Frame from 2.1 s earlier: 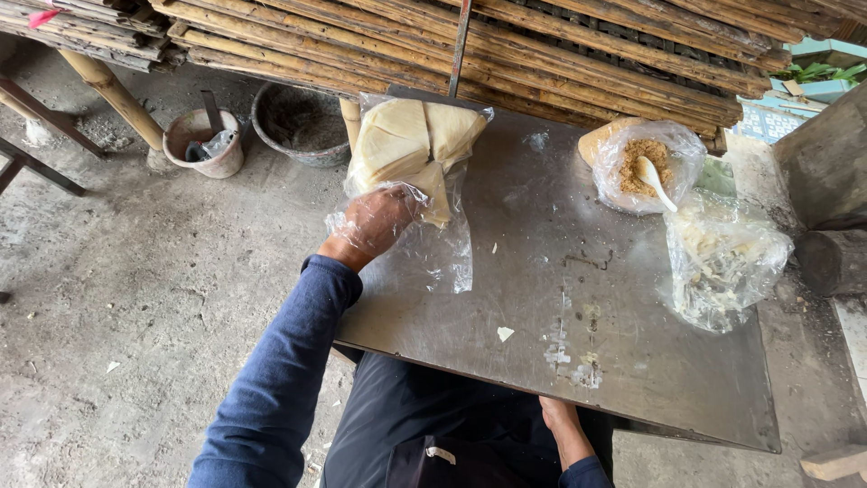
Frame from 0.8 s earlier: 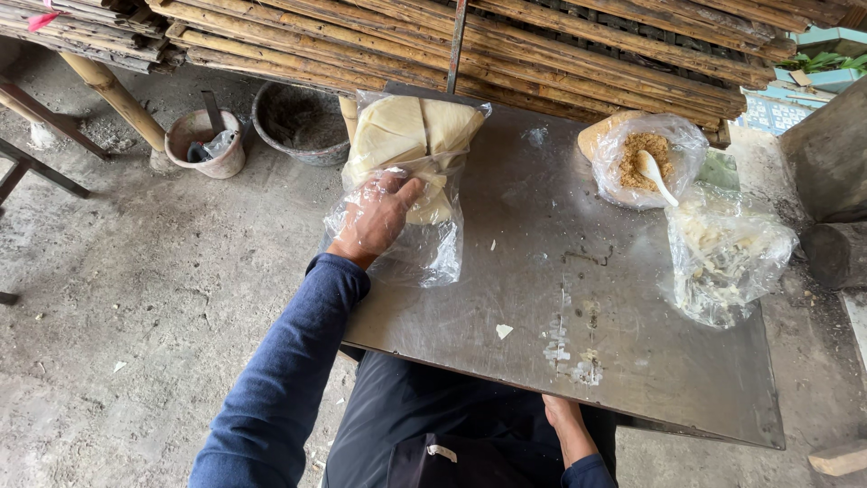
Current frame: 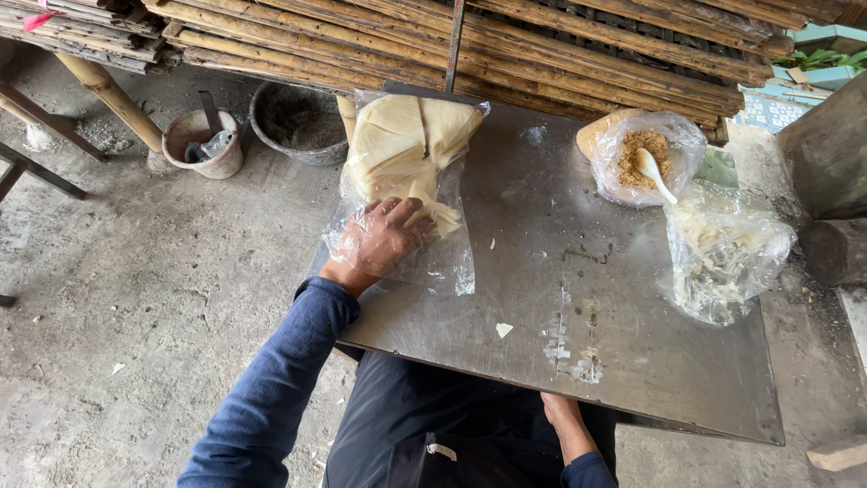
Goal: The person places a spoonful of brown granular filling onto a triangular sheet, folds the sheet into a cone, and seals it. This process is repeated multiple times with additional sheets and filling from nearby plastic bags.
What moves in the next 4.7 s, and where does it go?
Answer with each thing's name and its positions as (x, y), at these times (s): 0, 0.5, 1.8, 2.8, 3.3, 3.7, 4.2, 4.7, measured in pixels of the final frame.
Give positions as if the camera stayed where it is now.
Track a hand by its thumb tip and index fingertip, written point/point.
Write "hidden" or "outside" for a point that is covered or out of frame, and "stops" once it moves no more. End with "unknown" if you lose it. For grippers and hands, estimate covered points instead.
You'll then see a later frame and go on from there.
small stack of triangular pastry sheets: (436, 217) (396, 227) (521, 170) (536, 194) (533, 204) (537, 191) (521, 183) (516, 184)
left hand: (411, 236)/(429, 213) (383, 254)/(379, 240) (497, 153)/(518, 149) (518, 217)/(534, 193) (523, 219)/(527, 173) (490, 175)/(528, 220) (488, 173)/(524, 186) (510, 198)/(525, 188)
right hand: (532, 359)/(540, 345) (534, 363)/(536, 353) (585, 174)/(580, 156) (535, 217)/(555, 165) (535, 218)/(544, 183) (533, 209)/(546, 184) (521, 211)/(533, 185) (531, 206)/(533, 192)

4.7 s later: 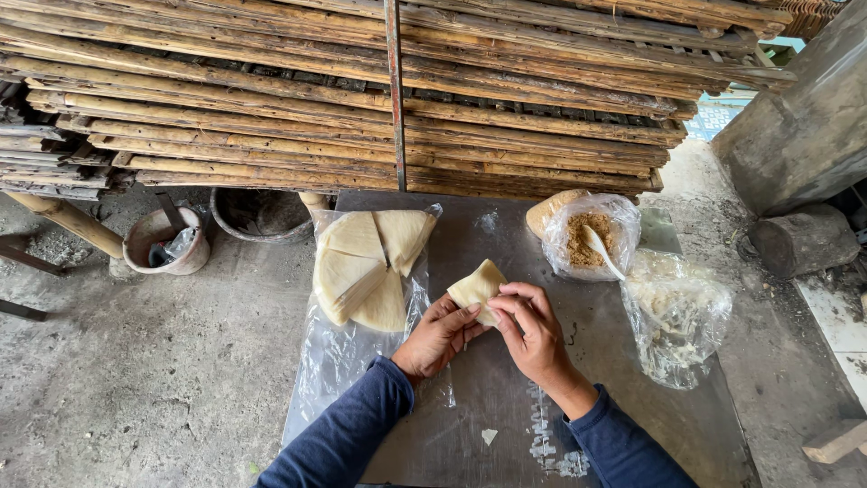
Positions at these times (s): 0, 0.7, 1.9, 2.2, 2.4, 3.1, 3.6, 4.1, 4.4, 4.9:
small stack of triangular pastry sheets: (478, 290) (478, 314) (455, 289) (457, 289) (457, 290) (469, 282) (465, 283) (470, 295) stops
thin triangular pastry sheet: hidden (494, 303) (482, 238) (485, 241) stops
thin triangular pastry sheet: hidden hidden hidden hidden hidden hidden hidden hidden (490, 281) (528, 249)
left hand: (475, 305)/(487, 288) (480, 304)/(481, 306) (447, 276)/(449, 274) (449, 276)/(450, 274) (450, 277)/(451, 275) (450, 281)/(466, 272) (463, 287)/(466, 277) stops
right hand: (496, 312)/(495, 300) (499, 306)/(499, 301) (491, 257)/(486, 251) (493, 261)/(488, 251) (492, 265)/(487, 254) (481, 297)/(483, 278) (467, 307)/(474, 276) (486, 288)/(485, 284) (504, 276)/(498, 275) (535, 236)/(536, 232)

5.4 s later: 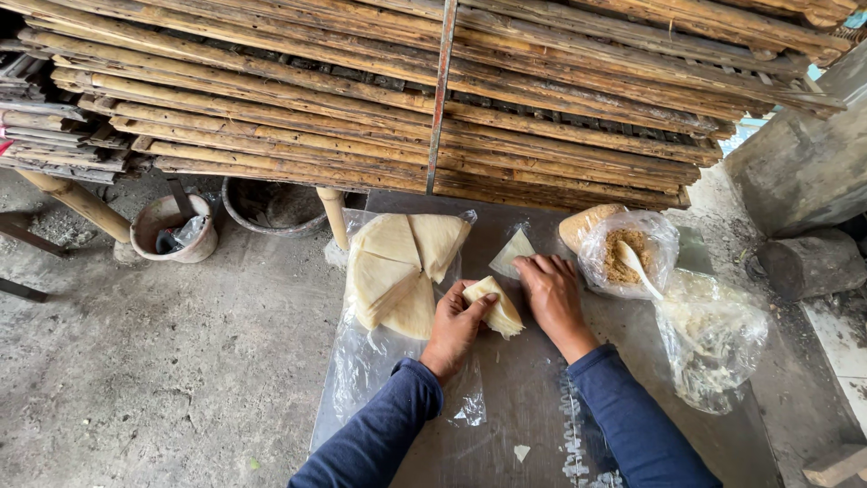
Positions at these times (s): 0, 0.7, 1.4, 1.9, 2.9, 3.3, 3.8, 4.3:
thin triangular pastry sheet: hidden hidden hidden (516, 288) (537, 275) (542, 269) (549, 260) (514, 254)
right hand: (524, 271)/(516, 261) (526, 280)/(512, 265) (512, 296)/(511, 283) (525, 281)/(519, 276) (561, 257)/(551, 255) (560, 266)/(555, 258) (566, 247)/(563, 245) (530, 282)/(521, 268)

